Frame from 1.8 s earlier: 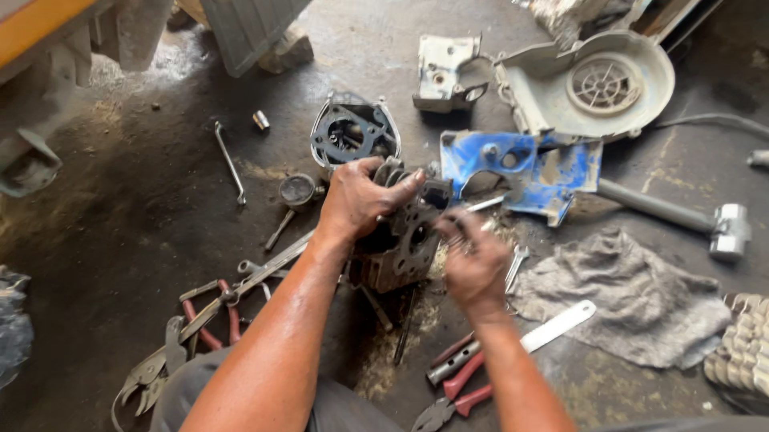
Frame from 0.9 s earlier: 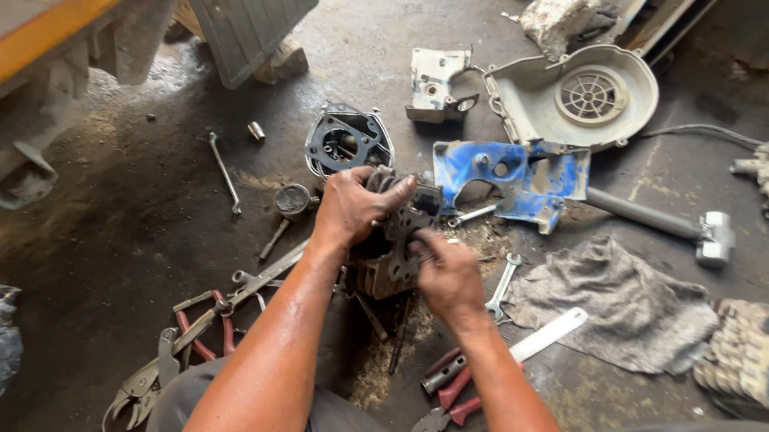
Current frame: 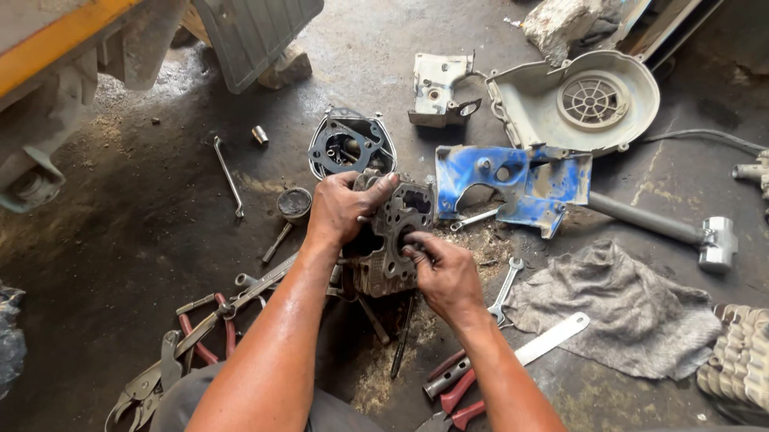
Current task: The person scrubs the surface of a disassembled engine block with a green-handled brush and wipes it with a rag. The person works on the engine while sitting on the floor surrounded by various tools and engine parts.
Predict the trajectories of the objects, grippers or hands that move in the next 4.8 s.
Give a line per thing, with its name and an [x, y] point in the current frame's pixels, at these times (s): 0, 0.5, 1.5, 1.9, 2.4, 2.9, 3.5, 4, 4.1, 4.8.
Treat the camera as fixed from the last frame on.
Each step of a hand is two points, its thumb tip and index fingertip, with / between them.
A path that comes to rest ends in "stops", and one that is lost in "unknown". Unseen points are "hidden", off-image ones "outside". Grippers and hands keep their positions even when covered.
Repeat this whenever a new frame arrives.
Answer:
finned metal engine cylinder head: [388, 240] [387, 241] [385, 241] [379, 249] stops
small green-handled tool: [415, 246] [412, 240] [455, 261] [458, 313] [462, 382] stops
dirty grey rag: [613, 310] [613, 310] [613, 310] [613, 310] [593, 307] [505, 277] [451, 286] [447, 288] [449, 283] [451, 281]
left hand: [395, 179]/[372, 197] [394, 179]/[375, 197] [390, 180]/[360, 184] [378, 198]/[368, 201] [375, 206]/[368, 203] [379, 207]/[368, 205] [379, 208]/[370, 206] [379, 215]/[371, 209] [380, 213]/[373, 208] [381, 209]/[375, 201]
right hand: [407, 246]/[401, 235] [419, 239]/[410, 229] [462, 231]/[459, 242] [461, 297]/[476, 283] [583, 275]/[579, 264] [582, 208]/[586, 216] [419, 283]/[410, 257] [391, 296]/[392, 275] [388, 297]/[391, 267] [404, 282]/[393, 259]

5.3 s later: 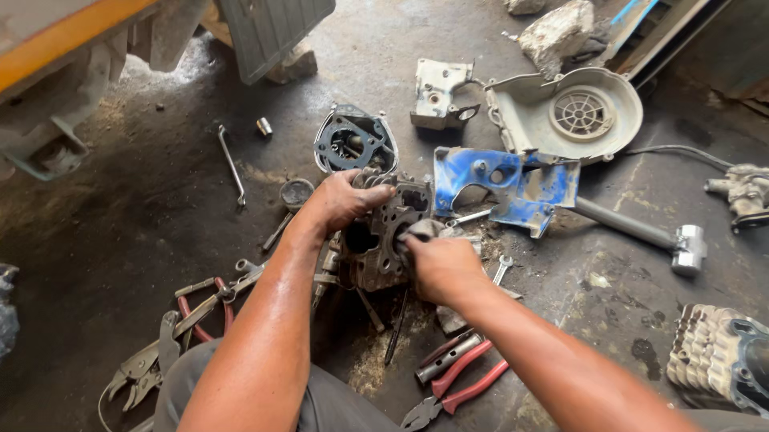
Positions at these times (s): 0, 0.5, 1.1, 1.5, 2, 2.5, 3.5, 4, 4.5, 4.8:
dirty grey rag: [447, 246] [444, 276] [466, 254] [451, 252] [466, 253] [442, 274] [493, 266] [456, 260] [448, 267] [448, 274]
right hand: [424, 270]/[408, 235] [405, 267]/[408, 233] [415, 263]/[418, 247] [403, 291]/[407, 243] [427, 273]/[427, 266] [422, 273]/[408, 249] [555, 237]/[559, 244] [393, 288]/[399, 246] [424, 269]/[427, 241] [398, 273]/[403, 232]

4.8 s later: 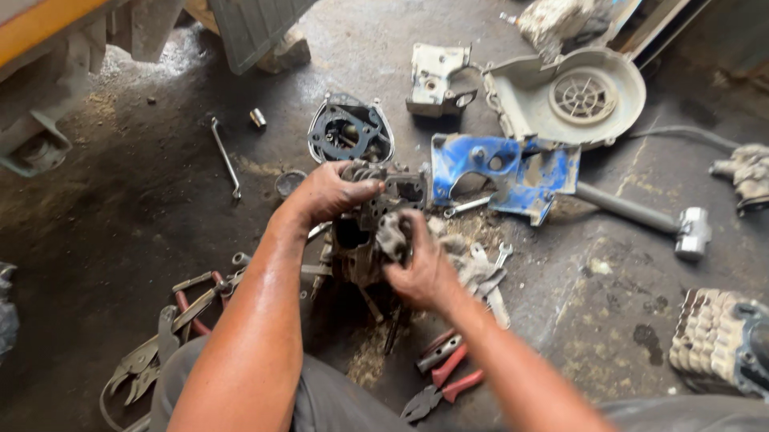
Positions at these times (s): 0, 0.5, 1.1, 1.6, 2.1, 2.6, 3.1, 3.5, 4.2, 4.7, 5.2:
finned metal engine cylinder head: [374, 228] [374, 224] [375, 222] [373, 219] [378, 221] [379, 217] [377, 224] [378, 223] [381, 218] stops
dirty grey rag: [445, 258] [452, 255] [419, 271] [423, 273] [420, 275] [413, 240] [424, 305] stops
flat steel blade: [491, 293] [491, 293] [491, 293] [491, 293] [491, 293] [491, 293] [488, 273] [499, 210] [456, 194] [462, 198] [462, 188]
left hand: [379, 189]/[378, 181] [382, 183]/[380, 180] [383, 182]/[380, 179] [379, 180]/[378, 175] [381, 182]/[382, 178] [378, 182]/[379, 177] [379, 182]/[380, 178] [383, 180]/[380, 179] [392, 165]/[381, 173] stops
right hand: [394, 258]/[398, 216] [395, 242]/[394, 222] [396, 236]/[396, 228] [418, 258]/[400, 229] [414, 256]/[428, 238] [369, 266]/[382, 237] [481, 270]/[505, 266] [498, 211]/[498, 220] [445, 194]/[455, 193] [443, 198]/[451, 200] [430, 188]/[441, 192]

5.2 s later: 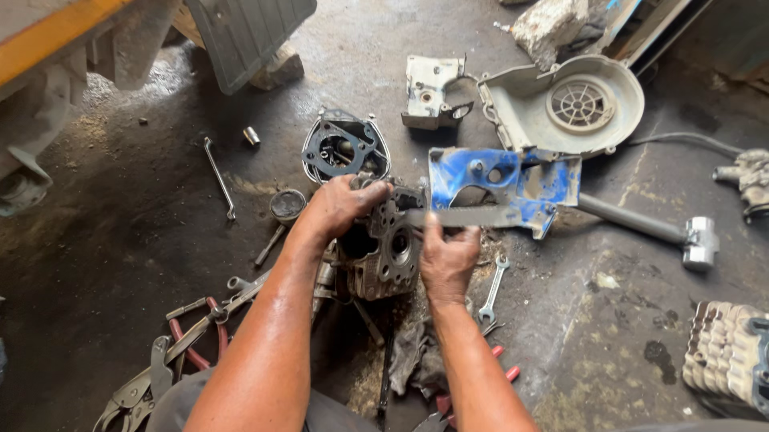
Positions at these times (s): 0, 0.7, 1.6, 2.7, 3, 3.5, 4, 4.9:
dirty grey rag: [417, 353] [417, 353] [417, 353] [430, 357] [440, 294] [420, 379] [414, 373] [414, 373]
flat steel blade: [460, 217] [451, 214] [404, 222] [468, 263] stops
right hand: [428, 212]/[440, 216] [420, 218]/[420, 220] [400, 228]/[397, 214] [438, 364]/[457, 328] [444, 275]/[449, 270] [419, 392]/[418, 375] [416, 274]/[415, 268] [457, 279]/[468, 272]

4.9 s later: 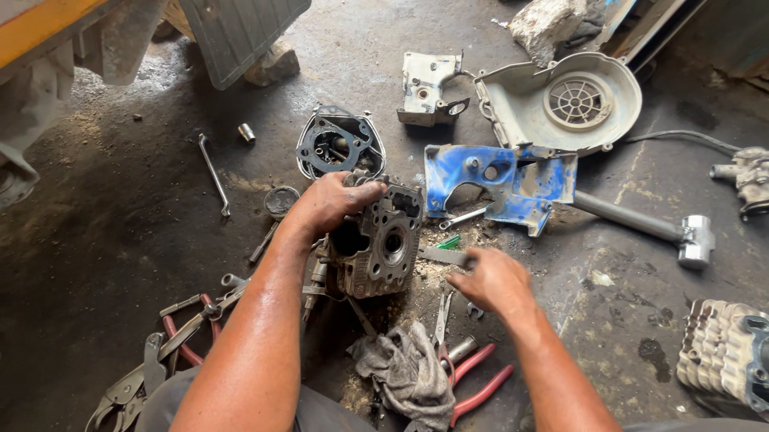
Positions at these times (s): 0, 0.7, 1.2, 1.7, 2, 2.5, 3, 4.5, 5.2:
dirty grey rag: [405, 372] [405, 372] [405, 372] [405, 372] [405, 372] [405, 372] [405, 372] [393, 238] [405, 228]
right hand: [450, 277]/[461, 270] [396, 284]/[403, 286] [462, 266]/[482, 276] [663, 146]/[670, 130] [590, 180]/[593, 163] [409, 292]/[408, 278] [404, 284]/[411, 286] [369, 278]/[367, 239] [408, 209]/[413, 196]

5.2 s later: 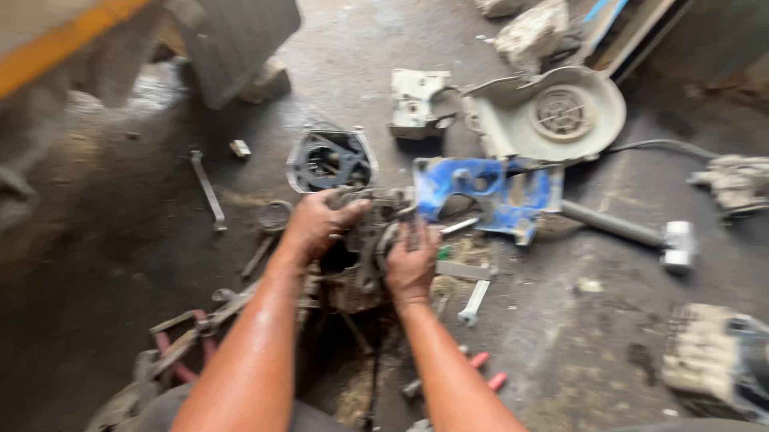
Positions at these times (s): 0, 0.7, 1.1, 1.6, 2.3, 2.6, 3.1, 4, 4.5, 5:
dirty grey rag: [399, 240] [355, 264] [417, 376] [403, 362] stops
flat steel blade: [459, 270] [459, 270] [459, 270] [492, 239] [395, 299] [395, 292] [401, 267] [395, 248] [394, 264] [394, 264]
right hand: [403, 222]/[408, 209] [352, 296]/[342, 255] [433, 312]/[433, 309] [510, 232]/[504, 226] [386, 296]/[389, 274] [384, 289]/[386, 269] [398, 269]/[397, 259] [394, 248]/[392, 244] [390, 258]/[388, 253] [387, 259]/[387, 252]

